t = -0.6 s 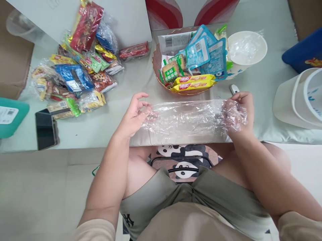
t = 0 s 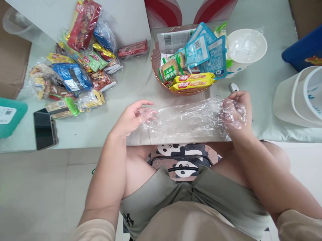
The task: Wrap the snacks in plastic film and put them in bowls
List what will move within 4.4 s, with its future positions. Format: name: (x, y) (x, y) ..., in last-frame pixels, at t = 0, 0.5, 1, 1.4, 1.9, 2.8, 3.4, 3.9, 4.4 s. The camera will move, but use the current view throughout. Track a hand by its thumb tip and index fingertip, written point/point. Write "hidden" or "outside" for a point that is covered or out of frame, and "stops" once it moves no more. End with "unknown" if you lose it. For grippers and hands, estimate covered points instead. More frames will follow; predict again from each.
clear plastic film sheet: (189, 119) (185, 120) (182, 121) (180, 117) (179, 115) (175, 126) (196, 109) (190, 113) (181, 116)
left hand: (155, 116)/(153, 106) (148, 109)/(148, 103) (142, 104)/(139, 104) (136, 97)/(140, 101) (149, 107)/(144, 87) (171, 113)/(172, 95) (190, 132)/(183, 133) (179, 142)/(178, 131) (168, 138)/(167, 136)
right hand: (223, 102)/(231, 100) (215, 106)/(222, 100) (222, 106)/(228, 103) (230, 103)/(224, 107) (213, 108)/(220, 103) (185, 136)/(182, 124) (205, 120)/(203, 121) (208, 144)/(208, 144) (203, 132)/(202, 135)

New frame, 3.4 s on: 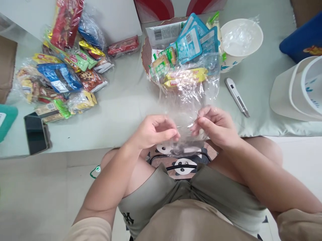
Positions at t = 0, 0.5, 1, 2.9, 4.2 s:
clear plastic film sheet: (189, 107) (181, 113) (173, 115) (183, 116) (188, 120)
left hand: (182, 133)/(176, 133) (171, 143)/(169, 132) (161, 138)/(160, 136) (171, 117)/(170, 108) (197, 127)/(184, 115)
right hand: (197, 119)/(197, 120) (201, 144)/(199, 145) (197, 132)/(195, 134) (192, 119)/(194, 108) (191, 123)/(196, 118)

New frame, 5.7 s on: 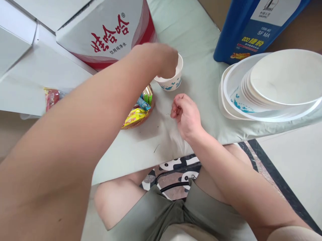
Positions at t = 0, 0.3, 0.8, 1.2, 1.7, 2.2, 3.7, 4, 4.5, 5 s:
blue snack packets: (57, 141) (57, 141) (57, 141) (57, 141) (57, 141) (57, 141) (60, 146) (87, 154) (134, 158) (134, 144)
clear plastic film wrapper: hidden hidden hidden hidden hidden hidden hidden (82, 154) (131, 154) (137, 145)
white utility knife: (190, 117) (190, 117) (190, 117) (190, 117) (190, 117) (190, 117) (190, 117) (190, 117) (190, 117) (185, 110)
left hand: (168, 72)/(166, 72) (176, 118)/(186, 122) (160, 150)/(166, 159) (158, 157)/(164, 166) (110, 174)/(112, 183) (73, 170)/(63, 180) (58, 168)/(41, 175) (65, 157)/(69, 159) (118, 154)/(136, 142) (136, 147)/(126, 134)
right hand: (173, 98)/(176, 103) (170, 107)/(174, 111) (157, 126)/(158, 130) (156, 128)/(156, 131) (117, 144)/(116, 148) (79, 144)/(76, 149) (64, 154)/(58, 144) (85, 166)/(81, 148) (137, 160)/(124, 153) (183, 116)/(185, 108)

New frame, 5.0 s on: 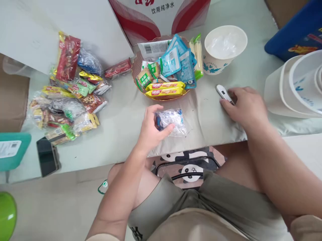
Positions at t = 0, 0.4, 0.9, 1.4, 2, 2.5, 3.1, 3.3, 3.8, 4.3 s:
blue snack packets: (169, 121) (166, 118) (169, 122) (172, 122) (161, 119) (178, 126) (176, 126) (178, 126) (178, 128) (175, 127)
clear plastic film wrapper: (173, 123) (168, 120) (172, 124) (175, 124) (165, 120) (181, 127) (168, 122) (170, 125) (167, 128) (167, 127)
white utility knife: (225, 96) (233, 105) (216, 114) (196, 127) (206, 121) (241, 110) (221, 103) (228, 101) stops
left hand: (171, 125)/(162, 109) (167, 122)/(159, 107) (172, 129)/(172, 118) (176, 130)/(172, 117) (167, 125)/(157, 114) (177, 130)/(172, 121) (155, 120)/(154, 121) (144, 120)/(142, 113) (155, 121)/(156, 117) (144, 122)/(146, 119)
right hand: (223, 101)/(225, 94) (218, 107)/(224, 108) (212, 111)/(209, 112) (186, 128)/(186, 125) (195, 120)/(196, 118) (223, 98)/(225, 97) (219, 105)/(216, 96) (185, 131)/(181, 115) (188, 134)/(176, 125) (201, 118)/(195, 120)

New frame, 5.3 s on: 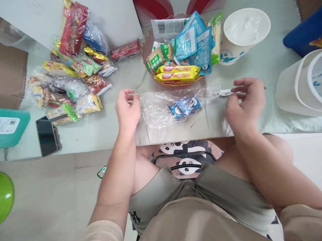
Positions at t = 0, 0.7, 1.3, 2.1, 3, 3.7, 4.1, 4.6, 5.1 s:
blue snack packets: (185, 107) (185, 107) (185, 107) (178, 114) (188, 110) (223, 96) (269, 65) (182, 40) (182, 40)
clear plastic film wrapper: (169, 109) (169, 107) (169, 116) (169, 116) (169, 116) (175, 106) (171, 116) (154, 135) (180, 129)
left hand: (138, 93)/(135, 93) (160, 115)/(161, 118) (160, 142)/(154, 147) (169, 118)/(168, 107) (179, 121)/(180, 109) (149, 111)/(151, 112) (150, 113)/(152, 114) (145, 112)/(146, 108) (154, 112)/(161, 109)
right hand: (232, 96)/(229, 88) (199, 109)/(191, 101) (208, 127)/(210, 130) (180, 120)/(175, 101) (182, 118)/(179, 102) (236, 85)/(220, 84) (268, 70)/(253, 52) (228, 42)/(231, 29) (228, 69)/(232, 48)

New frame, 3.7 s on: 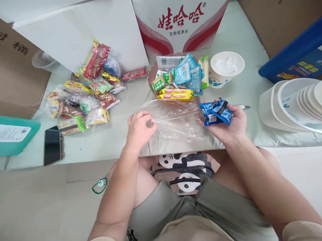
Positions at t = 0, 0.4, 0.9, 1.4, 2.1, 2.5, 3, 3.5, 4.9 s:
blue snack packets: (216, 112) (247, 91) (180, 71) (180, 71) (214, 46) (259, 18) (265, 9) outside hidden
clear plastic film wrapper: (175, 120) (171, 129) (158, 144) (179, 140) (212, 105) (243, 93) (233, 92) (232, 41) (161, 116)
brown bowl of snacks: (176, 80) (176, 80) (176, 80) (176, 80) (203, 60) (236, 38) (249, 25) (239, 15) (239, 15)
white paper bowl with blue print: (226, 68) (226, 68) (226, 68) (226, 67) (270, 47) (281, 44) (276, 54) (265, 50) (250, 41)
left hand: (152, 124)/(154, 125) (153, 126)/(155, 126) (149, 125)/(150, 121) (157, 125)/(162, 122) (189, 90)/(185, 70) (224, 73)/(223, 56) (246, 54)/(219, 46) (233, 35)/(217, 26) unknown
right hand: (224, 105)/(212, 104) (244, 96)/(232, 83) (213, 76)/(215, 68) (218, 91)/(220, 76) (256, 72)/(257, 73) (269, 68)/(268, 72) (262, 75)/(265, 75) (260, 70)/(258, 68) (182, 113)/(182, 111)

